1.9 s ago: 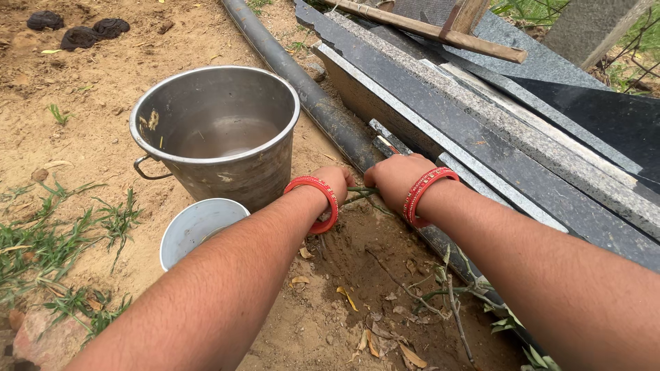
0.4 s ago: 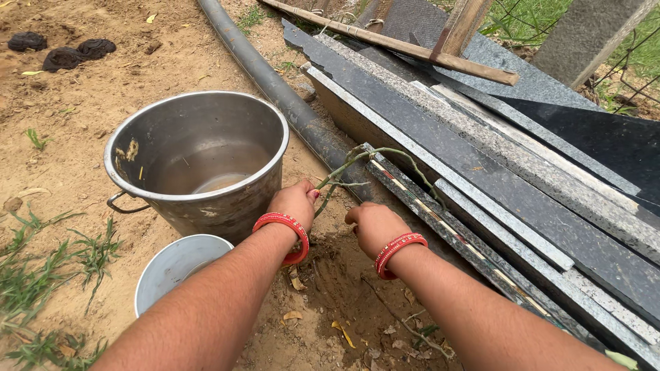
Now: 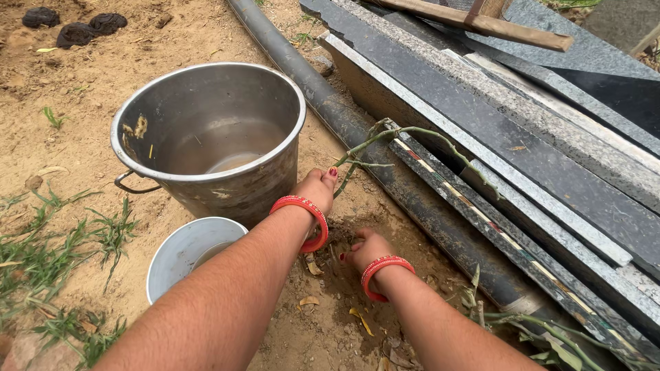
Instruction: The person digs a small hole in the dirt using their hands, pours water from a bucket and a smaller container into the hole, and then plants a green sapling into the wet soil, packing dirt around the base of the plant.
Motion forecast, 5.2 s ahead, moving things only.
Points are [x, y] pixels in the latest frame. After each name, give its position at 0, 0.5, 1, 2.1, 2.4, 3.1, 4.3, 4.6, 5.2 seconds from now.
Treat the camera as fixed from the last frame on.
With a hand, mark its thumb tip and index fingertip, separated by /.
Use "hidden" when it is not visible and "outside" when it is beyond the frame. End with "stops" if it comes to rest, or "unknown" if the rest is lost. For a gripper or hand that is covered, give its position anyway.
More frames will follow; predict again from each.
long curved green branch cutting: [402, 131] [415, 122] [409, 129] [403, 229] [413, 231] stops
short thin twig cutting: [469, 301] [469, 301] [469, 301] [469, 301] [469, 301] [469, 301] [469, 301] [469, 301] [443, 318]
left hand: [333, 173]/[326, 181] [343, 171]/[336, 183] [341, 174]/[335, 184] [319, 239]/[319, 211] [304, 275]/[318, 242] [285, 266]/[284, 243] [366, 305]/[375, 285] [375, 302]/[379, 289] [391, 307]/[401, 284]
right hand: [347, 261]/[356, 234] [333, 241]/[353, 229] [346, 217]/[336, 228] [363, 281]/[360, 272] [362, 296]/[356, 277] [305, 268]/[309, 248] [375, 283]/[380, 268] [373, 310]/[378, 289] [404, 309]/[412, 294]

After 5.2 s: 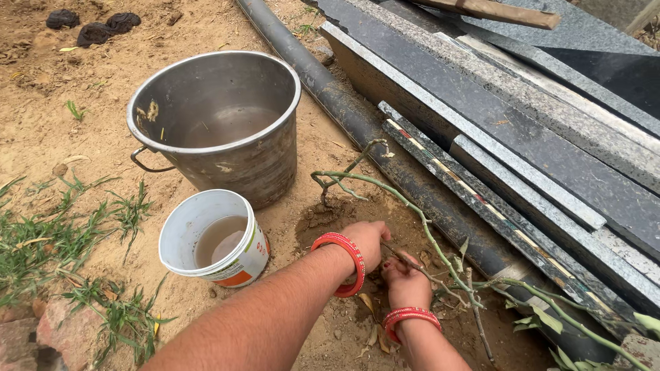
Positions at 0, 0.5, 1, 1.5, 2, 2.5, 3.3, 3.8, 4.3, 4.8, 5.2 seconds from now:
short thin twig cutting: [425, 272] [435, 272] [443, 251] [398, 186] [408, 187] [408, 194] [428, 215] [419, 229] stops
left hand: [372, 259]/[382, 240] [408, 251]/[413, 244] [410, 220]/[412, 216] [389, 197]/[389, 189] [395, 198]/[392, 200] [394, 206]/[390, 205] [412, 225]/[408, 221] [382, 247]/[384, 219] [337, 255]/[347, 235] [301, 301]/[309, 269] [312, 298]/[310, 269]
right hand: [389, 266]/[397, 253] [390, 248]/[385, 241] [404, 256]/[407, 239] [407, 257]/[410, 242] [388, 254]/[387, 244] [399, 248]/[394, 242] [393, 241]/[402, 234] [398, 266]/[400, 254] [333, 287]/[337, 273] [316, 261]/[324, 249] [312, 301]/[310, 286]

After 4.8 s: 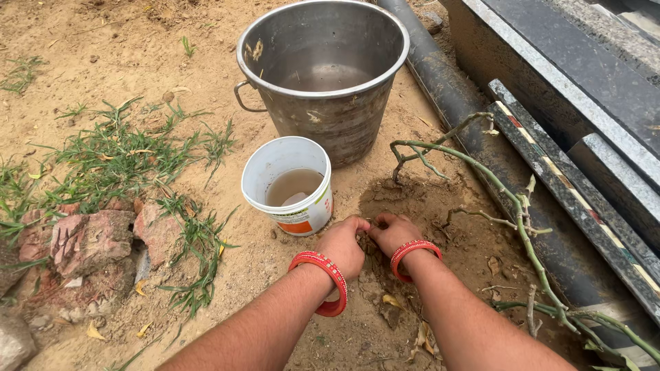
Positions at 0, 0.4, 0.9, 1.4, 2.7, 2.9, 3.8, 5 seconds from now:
left hand: [352, 255]/[365, 229] [362, 257]/[365, 231] [367, 273]/[376, 243] [366, 295]/[394, 270] [387, 287]/[407, 275] [385, 293]/[408, 277] [362, 287]/[373, 276] [346, 212]/[384, 201]
right hand: [371, 228]/[380, 220] [360, 261]/[360, 248] [375, 273]/[376, 257] [425, 295]/[435, 279] [441, 305]/[455, 294] [430, 312]/[446, 312] [387, 309]/[382, 281] [391, 232]/[387, 221]

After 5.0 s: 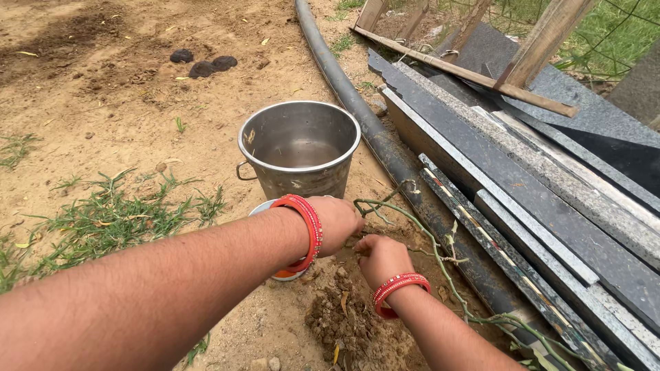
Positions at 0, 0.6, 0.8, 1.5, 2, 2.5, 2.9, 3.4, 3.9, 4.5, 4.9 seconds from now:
small white plastic tub: [283, 239] [271, 227] [288, 223] [356, 259] [347, 269] [340, 250] [320, 245] [328, 243] [336, 239] [351, 234] [343, 230]
left hand: [331, 241]/[356, 233] [290, 245]/[291, 229] [286, 243]/[298, 232] [355, 269]/[376, 273] [371, 279]/[364, 256] [358, 261]/[352, 234] [353, 243]/[334, 221] [358, 240]/[345, 217] [357, 254]/[355, 225] [366, 218]/[361, 213] [340, 168]/[342, 169]
right hand: [363, 257]/[359, 249] [353, 264]/[354, 260] [352, 265]/[353, 264] [396, 247]/[389, 236] [381, 254]/[375, 251] [373, 249]/[369, 254] [363, 249]/[359, 236] [353, 246]/[356, 225] [369, 252]/[372, 231] [358, 250]/[378, 251] [346, 245]/[366, 240]

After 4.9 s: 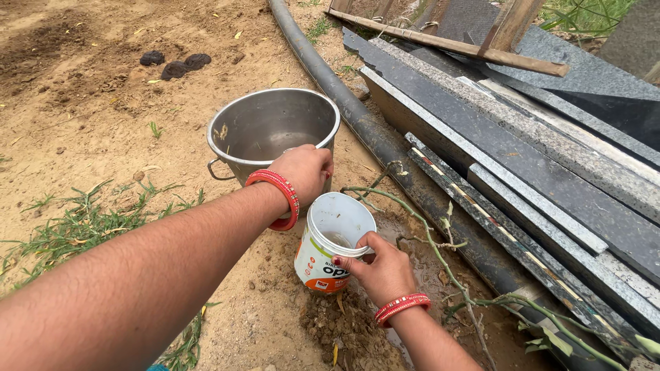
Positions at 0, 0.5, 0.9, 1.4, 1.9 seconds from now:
steel bucket: [273, 138] [273, 138] [273, 138] [273, 138] [257, 162]
small white plastic tub: [333, 242] [314, 250] [298, 251] [296, 252] [294, 255]
left hand: [323, 175]/[326, 175] [257, 164]/[226, 156] [247, 177]/[196, 180] [235, 190]/[190, 188] [238, 202]/[180, 218]
right hand: [337, 261]/[359, 252] [307, 262]/[335, 242] [294, 262]/[323, 243] [296, 265]/[321, 248] [295, 269]/[320, 250]

